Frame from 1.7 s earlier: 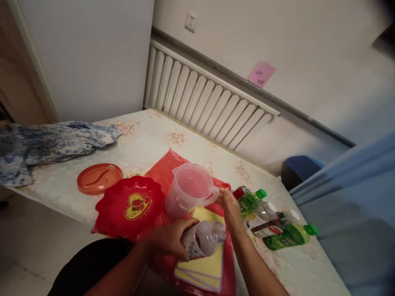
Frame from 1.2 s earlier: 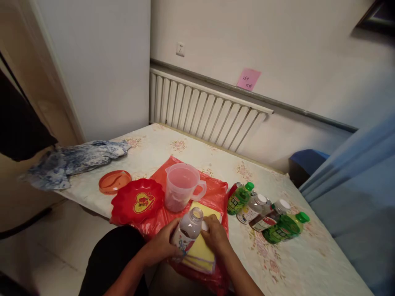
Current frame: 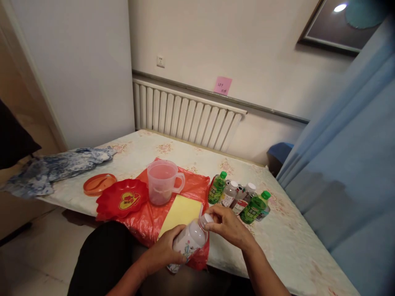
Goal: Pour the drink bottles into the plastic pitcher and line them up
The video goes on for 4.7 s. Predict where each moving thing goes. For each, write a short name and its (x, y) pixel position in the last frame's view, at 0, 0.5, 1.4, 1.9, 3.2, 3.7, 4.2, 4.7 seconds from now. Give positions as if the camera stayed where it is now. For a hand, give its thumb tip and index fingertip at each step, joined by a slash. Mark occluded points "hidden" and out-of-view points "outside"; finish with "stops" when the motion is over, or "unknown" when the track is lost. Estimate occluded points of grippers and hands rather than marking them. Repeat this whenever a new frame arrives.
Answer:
clear bottle with pink fruit label: (188, 243) (187, 233) (235, 225) (272, 221) (270, 216) stops
white bottle cap: (207, 218) (201, 208) (250, 209) (285, 211) (280, 206) stops
left hand: (185, 260)/(192, 230) (187, 250)/(193, 221) (197, 219)/(195, 212) (188, 214)/(187, 212) (187, 215)/(185, 212) (187, 214)/(185, 212) (185, 214)/(185, 215) (184, 214)/(185, 217)
right hand: (203, 224)/(206, 222) (200, 238)/(198, 213) (231, 233)/(233, 224) (268, 225)/(273, 224) (259, 224)/(264, 226) (258, 224)/(264, 226) (261, 233)/(266, 230) (257, 241)/(261, 237)

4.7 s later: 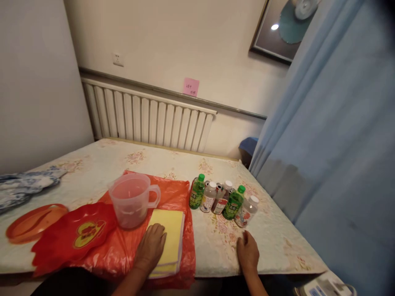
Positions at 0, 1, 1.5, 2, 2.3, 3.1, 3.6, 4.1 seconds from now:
clear bottle with pink fruit label: (247, 212) (247, 212) (247, 212) (247, 212) (247, 212) (248, 211) (248, 212) (205, 231)
white bottle cap: (254, 201) (254, 201) (254, 201) (254, 201) (254, 201) (254, 199) (255, 201) (199, 216)
left hand: (164, 232)/(165, 235) (160, 236)/(162, 209) (161, 237)/(162, 209) (162, 237)/(162, 209) (163, 238)/(163, 210) (179, 232)/(182, 224) (186, 237)/(190, 230) (198, 225)/(204, 206)
right hand: (240, 237)/(243, 231) (187, 227)/(189, 204) (187, 229)/(190, 205) (191, 231)/(191, 205) (192, 231)/(191, 206) (241, 216)/(253, 216) (241, 214)/(248, 216) (203, 240)/(203, 219)

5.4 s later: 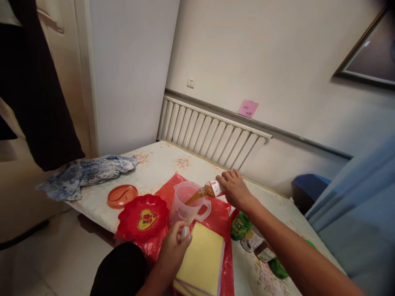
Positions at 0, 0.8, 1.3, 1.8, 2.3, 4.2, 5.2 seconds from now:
clear bottle with pink fruit label: (216, 188) (205, 188) (214, 204) (215, 228) (208, 251) (165, 183) (165, 183)
white bottle cap: (185, 234) (189, 228) (191, 211) (203, 225) (203, 241) (167, 171) (167, 171)
green tea bottle: (280, 268) (280, 268) (280, 268) (280, 268) (280, 268) (280, 268) (292, 259)
left hand: (189, 235)/(187, 227) (193, 235)/(190, 222) (194, 217)/(190, 206) (205, 231)/(208, 220) (205, 250)/(210, 238) (167, 164)/(160, 165) (220, 244)/(215, 241)
right hand: (225, 188)/(217, 179) (208, 181)/(205, 180) (222, 211)/(216, 197) (229, 239)/(222, 221) (219, 268)/(215, 234) outside/(247, 286) (286, 255)/(293, 260)

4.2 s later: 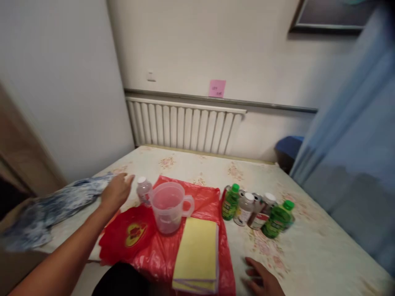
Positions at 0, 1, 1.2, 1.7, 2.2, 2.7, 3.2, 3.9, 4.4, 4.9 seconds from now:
green tea bottle: (277, 220) (288, 222) (282, 233) (242, 261) (206, 212) (193, 188) (184, 183) (181, 183) (183, 184) (189, 215)
green bottle cap: (288, 206) (294, 206) (283, 214) (230, 245) (175, 250) (164, 263) (158, 266) (159, 264) (158, 262) (154, 236)
left hand: (133, 175)/(129, 177) (201, 240)/(199, 237) (215, 242)/(215, 239) (224, 246)/(233, 237) (184, 246)/(189, 234) (176, 261)/(182, 244) (173, 260)/(179, 245) (172, 261)/(176, 245) (171, 259)/(175, 243) (164, 233)/(166, 222)
right hand: (249, 279)/(243, 262) (273, 221)/(280, 222) (268, 237)/(274, 232) (237, 267)/(229, 245) (219, 214)/(210, 197) (208, 184)/(197, 177) (192, 179)/(187, 176) (189, 179)/(184, 177) (191, 180)/(186, 177) (212, 212)/(199, 196)

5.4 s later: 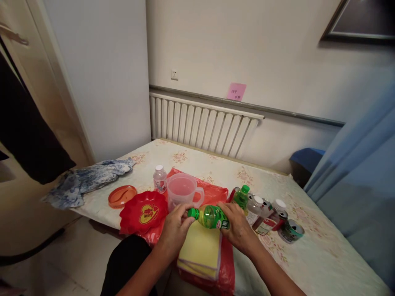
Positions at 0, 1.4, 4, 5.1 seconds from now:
green tea bottle: (215, 217) (216, 234) (171, 169) (171, 169)
green bottle cap: (191, 213) (200, 217) (172, 158) (172, 158)
left hand: (190, 218)/(195, 207) (202, 219)/(205, 207) (209, 235)/(214, 232) (207, 231)/(213, 229)
right hand: (226, 225)/(216, 207) (222, 250)/(216, 225) (193, 186)/(195, 179) (258, 216)/(266, 220)

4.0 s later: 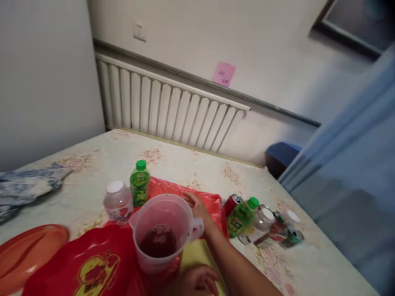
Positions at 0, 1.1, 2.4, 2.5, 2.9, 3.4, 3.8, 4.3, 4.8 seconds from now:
clear tea bottle with red label: (277, 232) (277, 230) outside outside outside (247, 268) (225, 218) (220, 210) (214, 205)
white bottle cap: (291, 217) (291, 214) outside outside outside outside outside outside outside
left hand: outside/(221, 285) outside/(220, 280) (285, 291)/(264, 287) (279, 290)/(256, 279) outside outside outside outside outside
right hand: (180, 207)/(182, 194) (265, 233)/(272, 236) outside/(276, 295) outside/(274, 295) outside/(256, 288) (260, 293)/(252, 258) (247, 231)/(233, 205) (247, 214)/(227, 195) (238, 207)/(219, 194)

